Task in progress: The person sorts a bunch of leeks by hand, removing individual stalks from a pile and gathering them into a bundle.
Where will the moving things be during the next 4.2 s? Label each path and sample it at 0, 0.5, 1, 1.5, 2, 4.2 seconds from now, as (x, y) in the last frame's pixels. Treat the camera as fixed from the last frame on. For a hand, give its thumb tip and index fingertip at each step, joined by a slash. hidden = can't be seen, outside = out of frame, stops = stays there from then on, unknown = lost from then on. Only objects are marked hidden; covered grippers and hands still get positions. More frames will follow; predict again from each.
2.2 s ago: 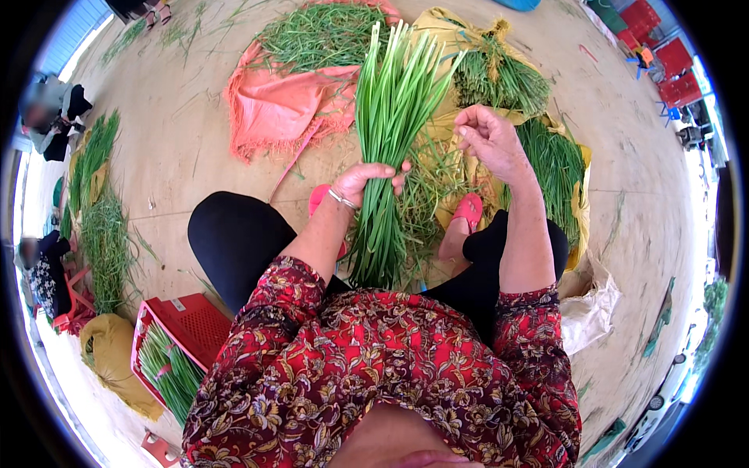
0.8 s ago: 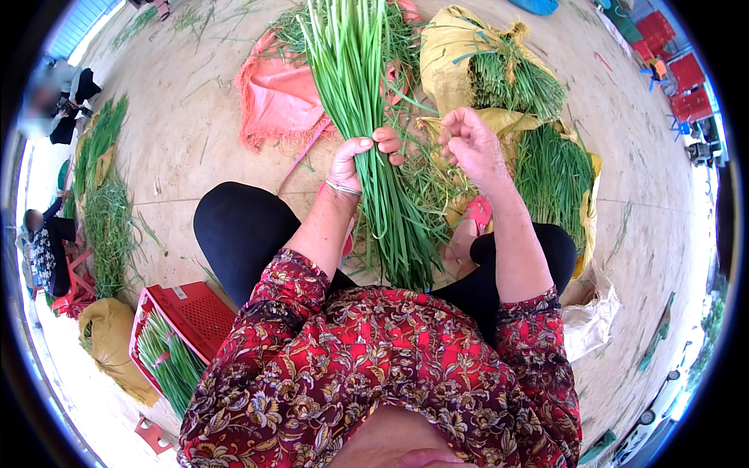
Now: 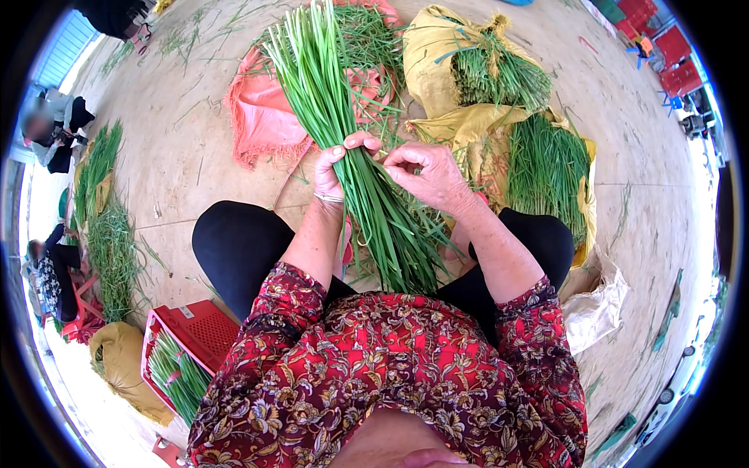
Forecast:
bunch of green leeks: (351, 150) (356, 153) (352, 158) (353, 160) (355, 165) (413, 149)
left hand: (339, 152)/(347, 145) (351, 148)/(356, 140) (343, 131)/(349, 126) (342, 131)/(345, 125) (342, 132)/(344, 127) (396, 180)/(394, 150)
right hand: (391, 172)/(395, 166) (433, 123)/(433, 125) (395, 186)/(406, 195) (389, 183)/(400, 191) (386, 184)/(393, 190) (554, 98)/(545, 105)

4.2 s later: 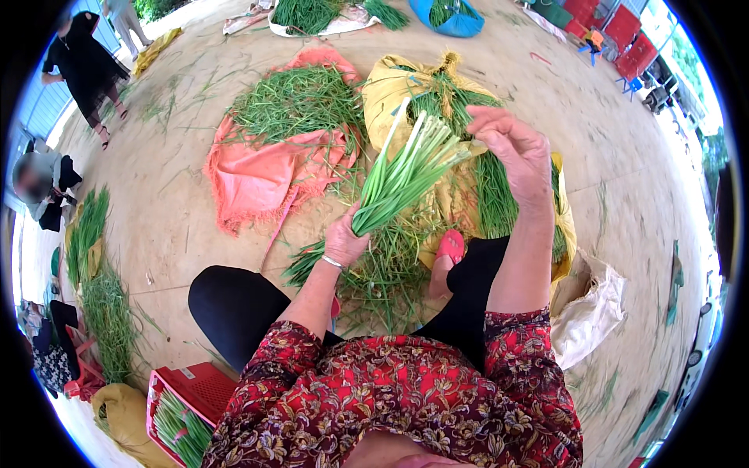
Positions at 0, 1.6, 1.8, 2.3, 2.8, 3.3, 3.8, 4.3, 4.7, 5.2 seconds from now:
bunch of green leeks: (380, 201) (368, 197) (366, 200) (352, 206) (346, 203) (367, 210) (368, 210) (384, 220) (385, 222) (345, 213)
left hand: (368, 232)/(363, 205) (361, 232)/(357, 209) (360, 231)/(353, 203) (360, 236)/(355, 215) (352, 234)/(367, 209) (359, 253)/(382, 229) (365, 256)/(384, 226) (370, 267)/(395, 248) (369, 270)/(395, 245) (352, 238)/(367, 211)
right hand: (485, 131)/(480, 140) (424, 156)/(429, 158) (428, 150)/(432, 153) (556, 115)/(557, 102) (471, 132)/(471, 126) (450, 116)/(447, 115) (485, 119)/(457, 111) (454, 135)/(449, 122) (453, 143)/(453, 135) (589, 128)/(601, 123)

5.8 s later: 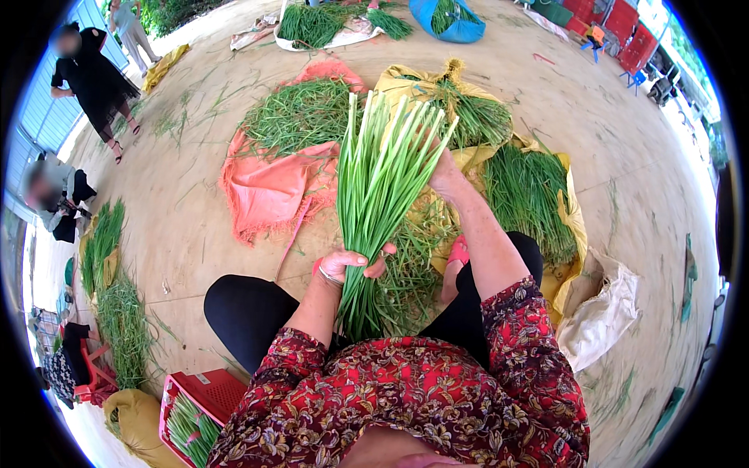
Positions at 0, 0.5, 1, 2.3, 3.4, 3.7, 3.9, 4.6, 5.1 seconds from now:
bunch of green leeks: (371, 213) (348, 217) (374, 220) (369, 227) (370, 216) (376, 221) (377, 221) (372, 219) (353, 215)
left hand: (360, 259)/(388, 237) (350, 241)/(375, 222) (374, 238)/(401, 220) (360, 233)/(397, 230) (383, 251)/(387, 230) (387, 260)/(389, 234) (387, 260)/(390, 235) (381, 261)/(384, 241) (370, 247)/(370, 230)
right hand: (407, 154)/(411, 125) (445, 157)/(453, 139) (408, 157)/(454, 114) (383, 226)/(379, 221) (419, 152)/(416, 141) (429, 140)/(428, 130) (435, 144)/(433, 137) (432, 144)/(435, 140) (522, 124)/(521, 122)

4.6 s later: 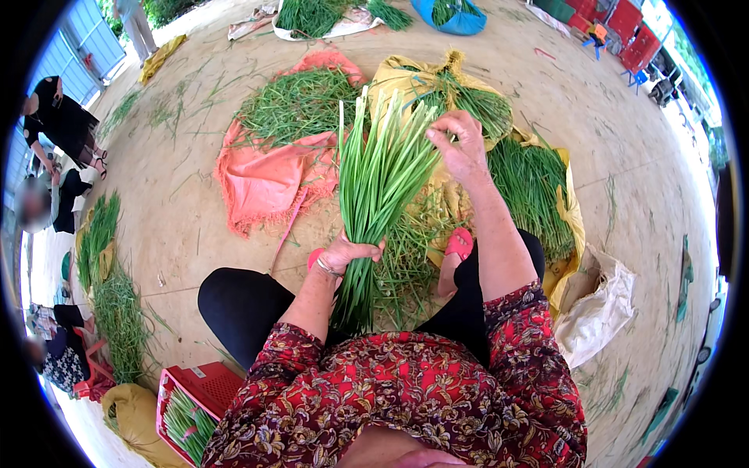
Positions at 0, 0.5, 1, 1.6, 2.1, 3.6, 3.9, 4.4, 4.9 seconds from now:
bunch of green leeks: (370, 211) (351, 206) (374, 207) (395, 202) (405, 222) (375, 216) (354, 186) (380, 187) (423, 210)
left hand: (378, 253)/(382, 233) (367, 238)/(368, 221) (374, 255)/(376, 225) (391, 251)/(395, 232) (394, 265)/(398, 240) (348, 245)/(416, 233) (374, 257)/(393, 246) (391, 278)/(398, 261) (399, 295)/(407, 279)
right hand: (432, 134)/(436, 131) (524, 117)/(523, 115) (441, 126)/(442, 115) (470, 124)/(443, 105) (450, 129)/(442, 124) (381, 306)/(371, 296) (380, 323)/(359, 314) (391, 190)/(385, 177) (415, 196)/(421, 177)

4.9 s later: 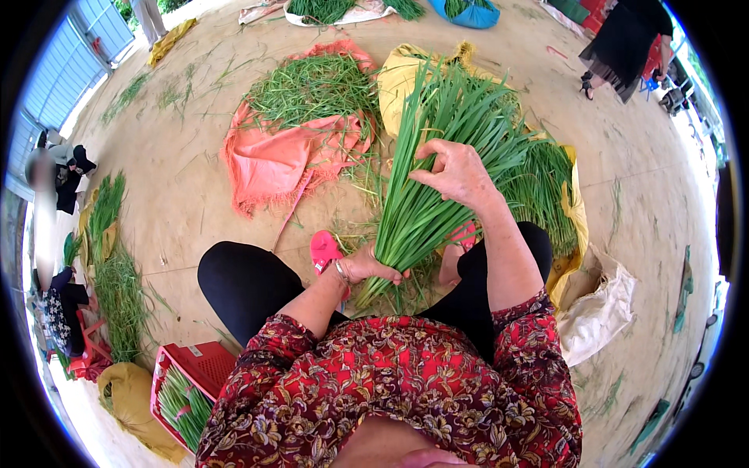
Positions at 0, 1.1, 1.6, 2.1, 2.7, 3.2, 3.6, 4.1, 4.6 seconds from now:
bunch of green leeks: (427, 193) (425, 207) (399, 191) (378, 167) (407, 175) (419, 174) (397, 163) (399, 163) (403, 170)
left hand: (400, 278)/(408, 262) (397, 276)/(407, 259) (396, 259)/(400, 241) (385, 241)/(385, 223) (391, 250)/(390, 233) (393, 252)/(392, 229) (388, 247)/(386, 230) stops
right hand: (419, 176)/(427, 158) (410, 196)/(405, 185) (399, 193)/(398, 190) (465, 196)/(456, 190) (408, 159)/(414, 144) (431, 142)/(430, 140) (496, 165)/(495, 176) (434, 126)/(433, 134) (443, 123)/(431, 132)

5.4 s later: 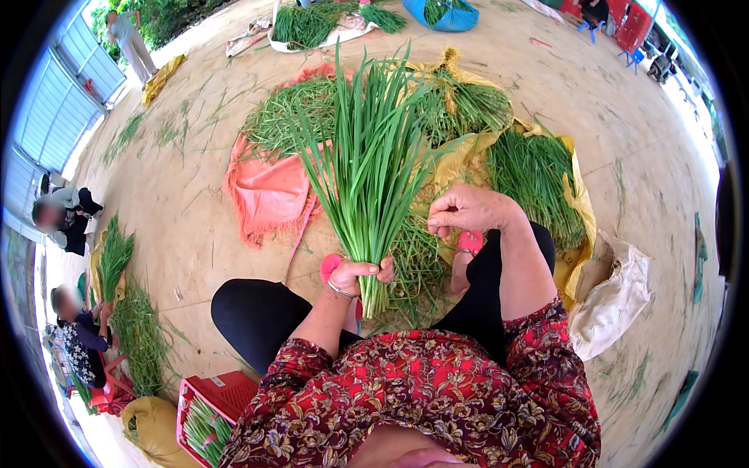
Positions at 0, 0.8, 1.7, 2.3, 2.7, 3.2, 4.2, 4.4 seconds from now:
bunch of green leeks: (367, 187) (387, 195) (365, 186) (367, 187) (356, 193) (351, 194) (352, 190) (339, 195)
left hand: (374, 271)/(388, 255) (382, 279)/(392, 269) (374, 272)/(385, 258) (377, 270)/(390, 255) (379, 257)/(387, 243) (368, 262)/(378, 249) (369, 263)/(377, 256) (354, 268)/(362, 249)
right hand: (432, 228)/(432, 229) (445, 134)/(447, 139) (424, 165)/(416, 153) (411, 178)/(416, 173) (389, 187)/(393, 179) (436, 153)/(438, 152) (423, 152)/(423, 161) (448, 131)/(446, 147)

